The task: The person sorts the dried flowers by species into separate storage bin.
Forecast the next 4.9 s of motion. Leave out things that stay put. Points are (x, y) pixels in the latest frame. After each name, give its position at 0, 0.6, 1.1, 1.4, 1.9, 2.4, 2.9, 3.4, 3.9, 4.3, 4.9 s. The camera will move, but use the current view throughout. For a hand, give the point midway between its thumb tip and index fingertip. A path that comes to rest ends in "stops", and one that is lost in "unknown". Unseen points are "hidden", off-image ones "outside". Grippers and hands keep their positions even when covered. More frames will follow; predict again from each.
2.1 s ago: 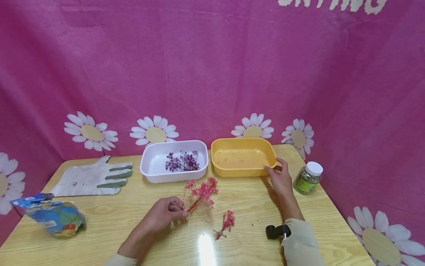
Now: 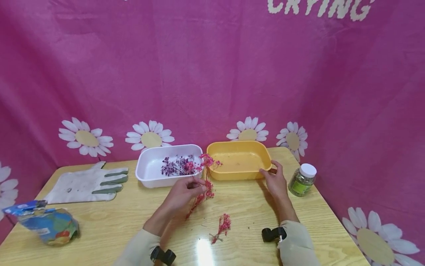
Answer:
pink dried flower sprig: (207, 163) (216, 153) (219, 143) (219, 144) (218, 160) stops
left hand: (209, 184) (220, 172) (224, 159) (224, 158) (222, 160) (217, 169) (209, 182) (203, 191) (201, 198) (198, 201) (199, 203)

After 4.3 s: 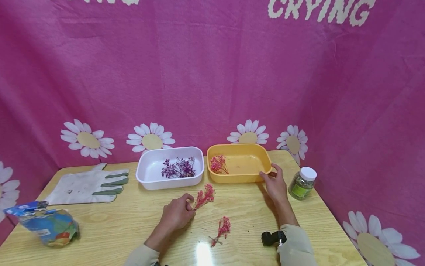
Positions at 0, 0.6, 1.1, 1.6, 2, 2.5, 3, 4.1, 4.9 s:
pink dried flower sprig: (205, 195) (207, 193) (207, 183) (216, 169) (217, 166) (218, 158) (221, 153) (227, 160) (229, 161)
left hand: (198, 203) (199, 206) (204, 198) (213, 187) (217, 181) (218, 171) (221, 165) (227, 158) (223, 171)

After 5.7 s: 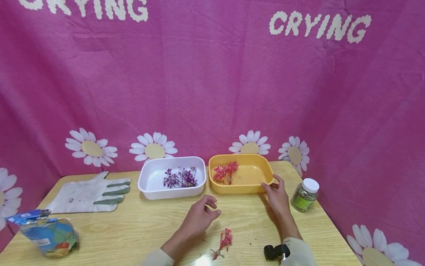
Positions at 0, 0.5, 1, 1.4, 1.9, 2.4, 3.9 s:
small pink dried flower sprig: (226, 239) (226, 239) (226, 239) (226, 238) (225, 237) (223, 225) (222, 177)
left hand: (221, 203) (223, 218) (223, 233) (224, 237) (221, 236) (220, 228) (222, 182)

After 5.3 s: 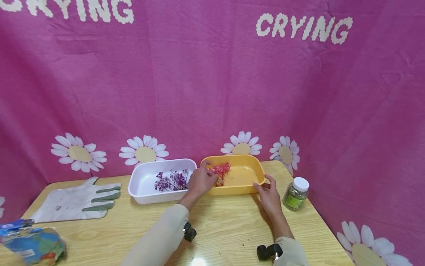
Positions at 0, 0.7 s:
left hand: (216, 167) (204, 176)

